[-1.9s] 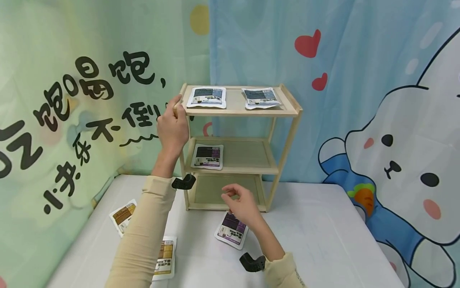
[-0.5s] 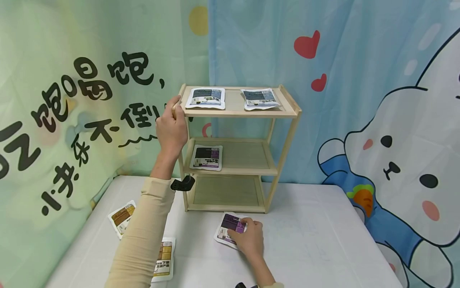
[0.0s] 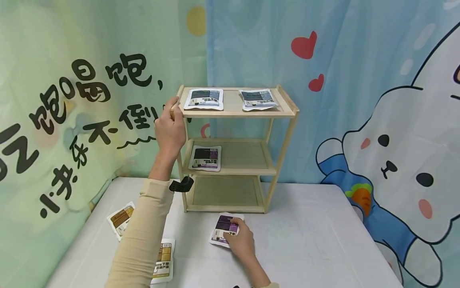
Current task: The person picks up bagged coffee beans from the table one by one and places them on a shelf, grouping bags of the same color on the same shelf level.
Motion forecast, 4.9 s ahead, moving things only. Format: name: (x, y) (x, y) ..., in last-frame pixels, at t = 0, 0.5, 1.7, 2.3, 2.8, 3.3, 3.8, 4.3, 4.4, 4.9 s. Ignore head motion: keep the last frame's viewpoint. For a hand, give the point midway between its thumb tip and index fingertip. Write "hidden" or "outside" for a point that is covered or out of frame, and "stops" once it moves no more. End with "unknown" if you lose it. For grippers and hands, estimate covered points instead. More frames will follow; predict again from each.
purple and white coffee bag: (226, 230) (223, 224) (240, 190) (248, 170) (249, 161) (248, 155) stops
right hand: (244, 221) (241, 217) (258, 184) (266, 165) (267, 155) (265, 149) (266, 147) (269, 151) stops

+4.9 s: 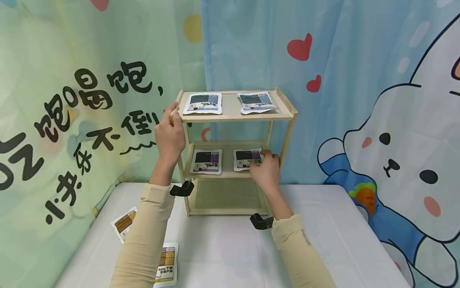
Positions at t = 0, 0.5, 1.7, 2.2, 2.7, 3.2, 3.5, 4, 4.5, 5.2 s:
left hand: (196, 110) (196, 110) (196, 110) (196, 111) (194, 112) (175, 150) (172, 182) (175, 224) (185, 244) (190, 243)
right hand: (270, 155) (268, 158) (295, 107) (301, 104) stops

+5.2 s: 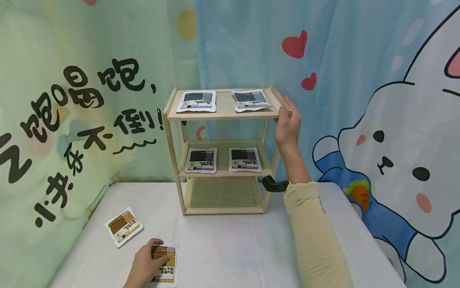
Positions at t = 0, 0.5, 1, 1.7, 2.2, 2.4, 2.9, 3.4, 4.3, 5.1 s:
yellow and white coffee bag: (161, 265) (166, 262) (174, 255) (192, 227) (201, 210) (204, 204) (207, 192) (206, 190) (205, 195) (204, 196)
left hand: (185, 243) (190, 242) (195, 239) (211, 216) (219, 200) (221, 194) (223, 184) (225, 183) (224, 188) (222, 190)

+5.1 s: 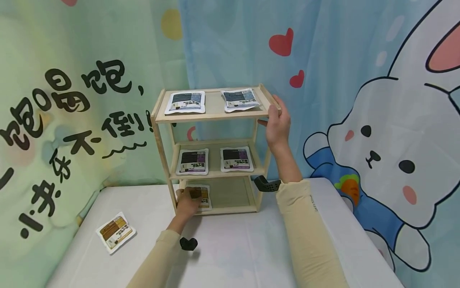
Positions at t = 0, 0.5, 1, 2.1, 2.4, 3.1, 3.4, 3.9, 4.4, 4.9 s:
yellow and white coffee bag: (116, 233) (116, 233) (116, 233) (116, 231) (115, 231) (117, 231) (121, 229) (139, 228) (154, 233) (178, 229)
left hand: (215, 189) (215, 188) (212, 194) (142, 214) (132, 220) (140, 218) (144, 215) (162, 215) (177, 218) (199, 214)

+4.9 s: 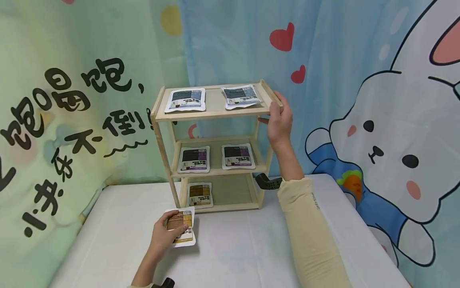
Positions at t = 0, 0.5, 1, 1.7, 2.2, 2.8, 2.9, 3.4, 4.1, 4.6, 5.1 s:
yellow and white coffee bag: (180, 227) (201, 213) (215, 207) (227, 198) (230, 192) (235, 190) (236, 190) stops
left hand: (201, 212) (222, 200) (235, 195) (245, 186) (248, 181) (250, 180) (250, 180) (252, 182) (252, 185) (250, 186) (249, 187)

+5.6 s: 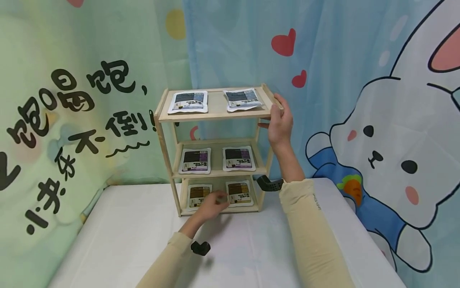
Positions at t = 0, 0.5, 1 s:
left hand: (243, 195) (239, 207) unknown

